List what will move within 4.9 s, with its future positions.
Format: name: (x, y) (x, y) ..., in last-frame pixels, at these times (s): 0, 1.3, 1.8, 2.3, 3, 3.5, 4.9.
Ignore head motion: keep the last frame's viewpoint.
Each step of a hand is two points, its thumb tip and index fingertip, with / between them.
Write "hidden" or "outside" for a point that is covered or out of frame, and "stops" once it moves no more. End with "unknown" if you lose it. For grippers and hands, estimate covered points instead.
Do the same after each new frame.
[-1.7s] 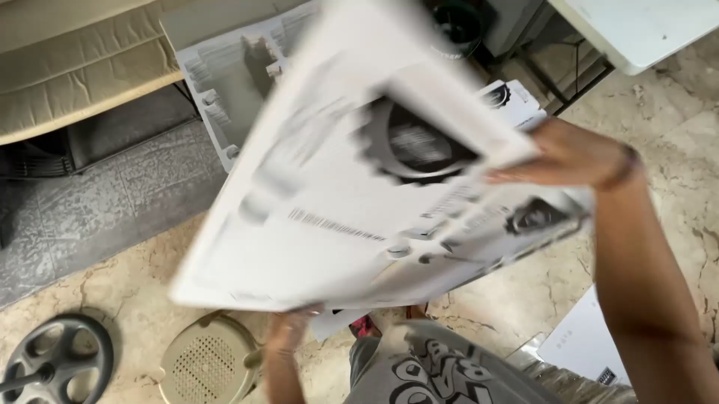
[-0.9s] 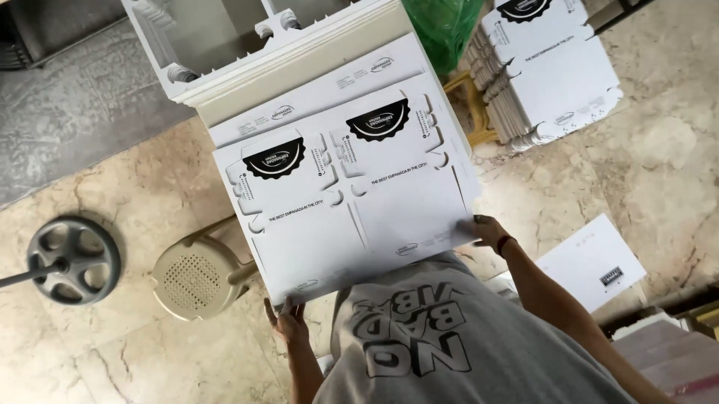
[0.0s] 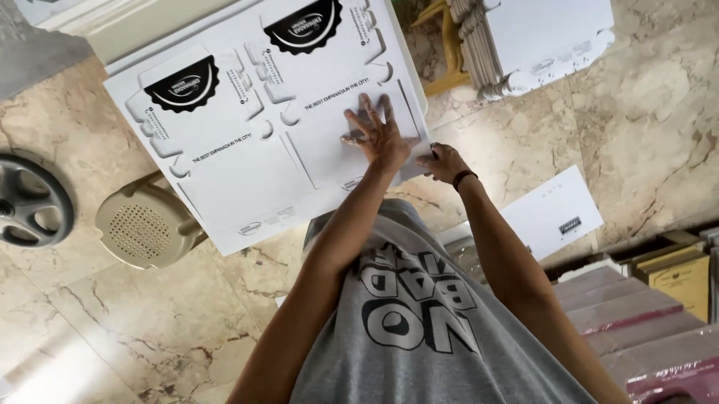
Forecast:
left hand: (414, 142)/(383, 95) (390, 157)/(394, 103) (383, 151)/(397, 106) (334, 170)/(365, 154) (320, 185)/(351, 155) (318, 182)/(353, 149) (365, 212)/(366, 171)
right hand: (417, 160)/(424, 156) (415, 155)/(416, 156) (419, 155)/(424, 152) (371, 186)/(369, 191) (330, 212)/(333, 209) (326, 206)/(331, 205) (435, 153)/(427, 147)

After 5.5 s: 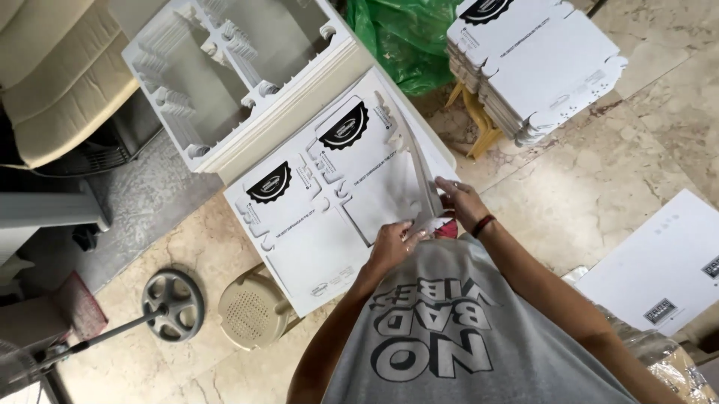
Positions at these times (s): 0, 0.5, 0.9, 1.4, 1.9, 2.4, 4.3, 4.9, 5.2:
white die-cut cardboard sheet frame: (335, 200) (336, 203) (337, 199) (321, 201) (298, 207) (302, 209) (334, 201) (334, 201) (342, 197)
white printed box blank: (376, 171) (392, 175) (382, 175) (387, 174) (394, 170) (412, 174) (531, 47) stops
left hand: (425, 234)/(414, 223) (394, 244)/(382, 225) (428, 228)/(419, 219) (392, 224)/(384, 216) (355, 249)/(349, 240) (367, 244)/(367, 234) (425, 350)/(402, 347) (313, 320)/(302, 338) (308, 310)/(304, 308)
right hand: (437, 180)/(434, 185) (450, 196)/(467, 190) (443, 217)/(441, 221) (427, 198)/(441, 205) (441, 200)/(455, 202) (467, 200)/(477, 200) (603, 124)/(608, 141) (449, 218)/(454, 228) (396, 246)/(397, 258)

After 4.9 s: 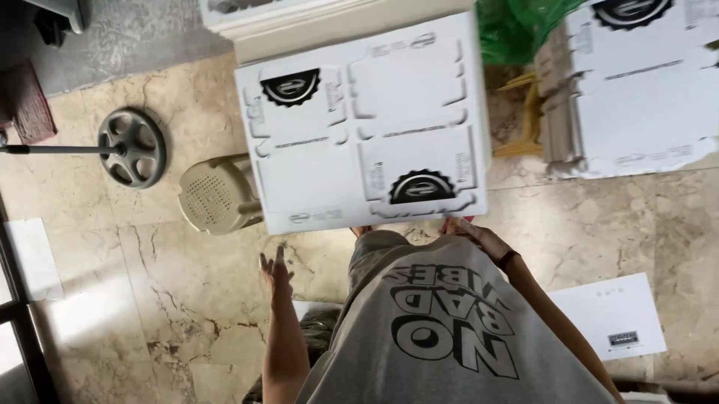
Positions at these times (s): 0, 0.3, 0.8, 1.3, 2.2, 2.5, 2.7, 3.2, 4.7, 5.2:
white die-cut cardboard sheet frame: (354, 135) (364, 141) (359, 143) (365, 138) (371, 143) (372, 141) (369, 138) (367, 140) (359, 151) (359, 153)
white printed box blank: (301, 143) (310, 146) (306, 149) (310, 147) (317, 152) stops
left hand: (282, 244)/(264, 253) (280, 231)/(276, 226) (277, 233)/(263, 226) (365, 200)/(337, 160) (366, 217)/(376, 172) (364, 216)/(378, 170) (366, 216)/(377, 169) (365, 211)/(373, 165) (297, 214)/(328, 214) (290, 217)/(324, 200)
right hand: (459, 218)/(455, 225) (393, 215)/(386, 224) (371, 224)/(370, 229) (385, 221)/(379, 215) (368, 222)/(376, 235) (367, 224)/(375, 231) (365, 222)/(374, 231) (376, 224)/(376, 222) (304, 225)/(304, 238) (282, 232)/(295, 232)

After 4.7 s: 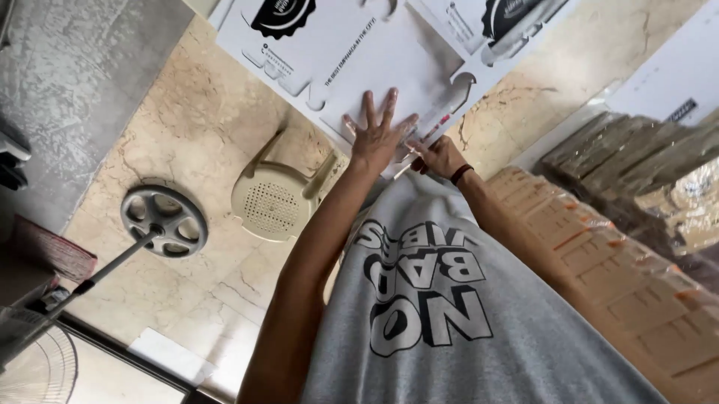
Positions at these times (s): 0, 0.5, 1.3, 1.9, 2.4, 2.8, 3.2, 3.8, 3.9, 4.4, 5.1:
white die-cut cardboard sheet frame: (410, 11) (408, 17) outside outside outside outside outside outside outside outside outside
left hand: (381, 145)/(413, 120) (376, 154)/(401, 107) (397, 136)/(392, 105) (372, 147)/(334, 148) (354, 126)/(321, 125) (339, 140)/(308, 128) (346, 146)/(312, 129) (359, 122)/(314, 129) (346, 105)/(294, 97) (311, 120)/(302, 107) (327, 113)/(313, 88)
right hand: (404, 145)/(409, 160) (382, 172)/(389, 167) (386, 181)/(394, 187) outside outside outside outside outside outside outside outside

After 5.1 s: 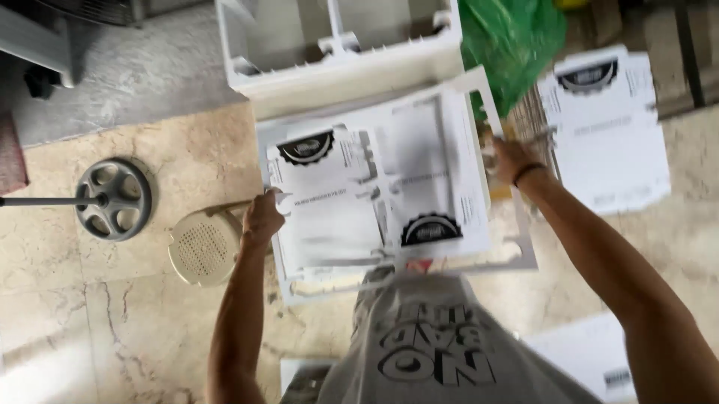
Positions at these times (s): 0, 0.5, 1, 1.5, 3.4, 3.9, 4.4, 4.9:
white die-cut cardboard sheet frame: (384, 189) (332, 17) outside outside outside stops
white printed box blank: (322, 200) (322, 200) (322, 200) (322, 200) (364, 193) (564, 182) (606, 136) (606, 136)
white printed cardboard sheet with two logos: (404, 185) (404, 185) (404, 185) (404, 185) (404, 185) (404, 185) (404, 185) (355, 180)
left hand: (275, 217)/(280, 197) (184, 68)/(196, 34) outside (225, 0)/outside (297, 171)/(303, 154) (567, 94)/(579, 77) (587, 122)/(584, 94) (311, 252)/(277, 252)
right hand: (497, 170)/(493, 151) outside outside outside (452, 266)/(456, 259) (621, 266)/(628, 265) (603, 242)/(596, 250) (491, 239)/(495, 235)

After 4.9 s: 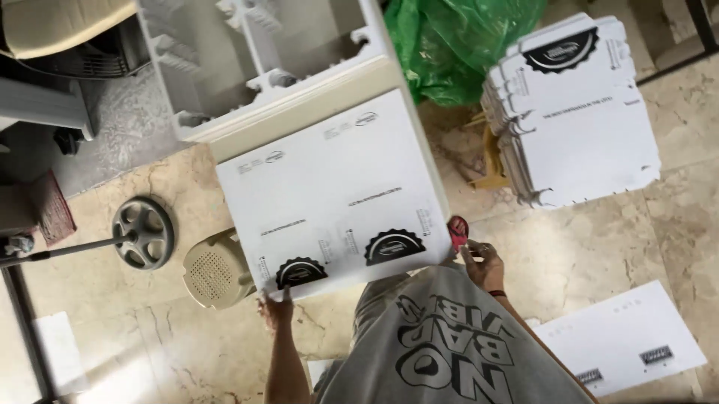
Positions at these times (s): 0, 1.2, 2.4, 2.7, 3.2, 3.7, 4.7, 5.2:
white printed cardboard sheet with two logos: (328, 200) (327, 203) (330, 219) (322, 215) (319, 210) (324, 210) (324, 209) (326, 218)
left hand: (289, 280)/(260, 283) (259, 284)/(258, 281) (253, 305)/(247, 294) (369, 258)/(352, 226) (400, 242)/(411, 199) (400, 211)/(388, 166) (382, 217)/(388, 181) (356, 273)/(350, 220)
right hand: (463, 248)/(468, 242) (444, 235)/(458, 237) (428, 262)/(437, 263) (402, 269)/(439, 275) (412, 253)/(427, 263) (435, 197)/(423, 217) (446, 268)/(440, 268) (344, 285)/(345, 289)

